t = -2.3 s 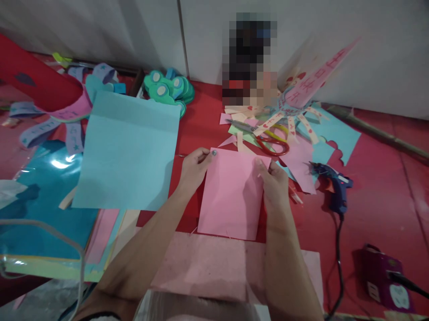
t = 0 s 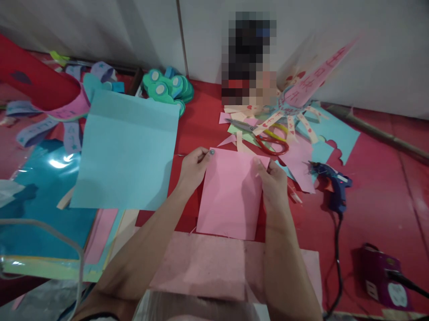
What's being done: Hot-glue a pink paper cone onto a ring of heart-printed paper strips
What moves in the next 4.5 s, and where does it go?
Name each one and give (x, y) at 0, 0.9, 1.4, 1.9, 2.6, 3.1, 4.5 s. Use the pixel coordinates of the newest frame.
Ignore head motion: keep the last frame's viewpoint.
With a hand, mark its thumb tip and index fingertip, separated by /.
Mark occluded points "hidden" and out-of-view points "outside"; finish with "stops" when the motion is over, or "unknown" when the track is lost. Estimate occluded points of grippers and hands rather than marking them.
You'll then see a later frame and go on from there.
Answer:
folded pink paper sheet: (232, 193) (231, 193) (231, 191) (230, 196) (232, 213) (230, 201) (231, 187)
left hand: (213, 151)/(209, 160) (212, 152)/(209, 160) (211, 150)/(208, 159) (222, 158)/(216, 166) (229, 170)/(224, 177) (221, 157)/(217, 164) (209, 148)/(205, 158)
right hand: (256, 159)/(254, 161) (263, 157)/(262, 169) (271, 156)/(262, 164) (248, 163)/(242, 163) (253, 161)/(234, 183) (286, 156)/(270, 190) (294, 152)/(269, 160)

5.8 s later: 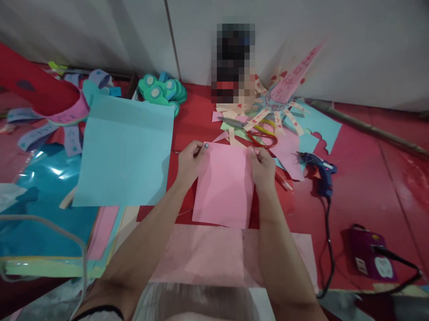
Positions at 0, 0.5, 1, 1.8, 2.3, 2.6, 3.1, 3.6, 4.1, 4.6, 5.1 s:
folded pink paper sheet: (225, 184) (225, 181) (224, 180) (227, 177) (224, 179) (223, 178) (223, 177) (226, 173) (225, 167) stops
left hand: (207, 145)/(204, 153) (204, 143)/(202, 150) (204, 142)/(203, 149) (205, 140)/(204, 147) (205, 140)/(206, 143) (202, 139)/(203, 143) (203, 140)/(204, 144) (213, 146)/(204, 154) (217, 151)/(214, 145) (214, 147)/(209, 144) (203, 140)/(195, 151)
right hand: (249, 147)/(248, 156) (255, 144)/(245, 144) (242, 156)/(240, 152) (260, 149)/(252, 157) (258, 148)/(257, 162) (256, 147)/(255, 160) (253, 147)/(253, 159) (261, 146)/(257, 157) (243, 149)/(243, 146) (238, 152)/(240, 145) (257, 146)/(247, 153)

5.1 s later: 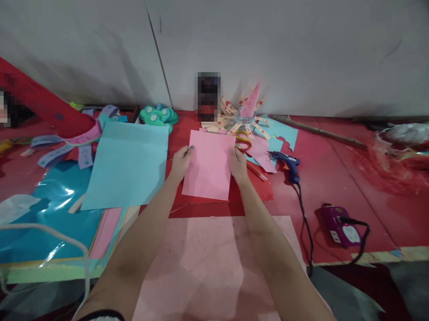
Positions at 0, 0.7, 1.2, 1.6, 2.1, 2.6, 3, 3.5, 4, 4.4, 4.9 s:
folded pink paper sheet: (209, 165) (210, 172) (209, 172) (215, 174) (210, 165) (214, 160) (219, 154) (204, 151) (195, 148) (204, 146) (225, 139)
left hand: (192, 148)/(186, 157) (198, 150)/(191, 158) (199, 151)/(192, 158) (200, 157)/(193, 164) (191, 156)/(191, 160) (188, 156)/(189, 163) (192, 156)/(192, 163) (191, 155)/(185, 162) (189, 153)/(186, 150) (189, 154)/(191, 152) (193, 157)/(193, 156)
right hand: (232, 147)/(227, 155) (238, 144)/(237, 156) (240, 146)/(239, 161) (240, 150)/(239, 162) (234, 153)/(232, 159) (237, 154)/(236, 159) (235, 154)/(235, 161) (223, 162)/(227, 150) (212, 171)/(211, 151) (227, 159)/(221, 167) (248, 154)/(239, 160)

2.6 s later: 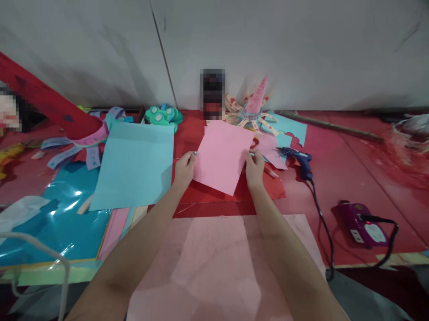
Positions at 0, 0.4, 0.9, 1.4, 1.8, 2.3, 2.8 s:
folded pink paper sheet: (222, 157) (227, 150) (212, 147) (203, 145) (211, 143) (232, 134) (237, 130)
left hand: (195, 153)/(197, 161) (199, 154)/(200, 161) (198, 152)/(192, 160) (196, 150)/(193, 147) (196, 151)/(198, 150) (201, 154)/(200, 153) (202, 155)/(202, 151)
right hand: (246, 150)/(245, 155) (243, 150)/(243, 157) (232, 158)/(236, 146) (220, 168)/(219, 148) (235, 156)/(229, 164) (257, 149)/(248, 156) (242, 150)/(241, 149)

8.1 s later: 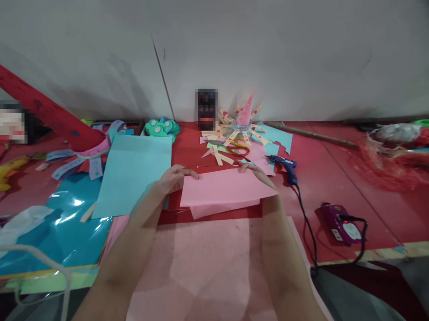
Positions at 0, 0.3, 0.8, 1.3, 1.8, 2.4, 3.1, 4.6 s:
folded pink paper sheet: (225, 190) (214, 203) (210, 207) (202, 221) (203, 227) (204, 222) (209, 148) (205, 137)
light blue paper sheet: (134, 175) (134, 175) (134, 175) (134, 175) (134, 175) (134, 175) (134, 175) (150, 160)
right hand: (243, 171)/(243, 173) (232, 177)/(231, 177) (228, 179)/(225, 180) (227, 166)/(213, 189) (224, 173)/(217, 197) (239, 164)/(240, 186) (257, 151)/(256, 162) (229, 157)/(224, 165)

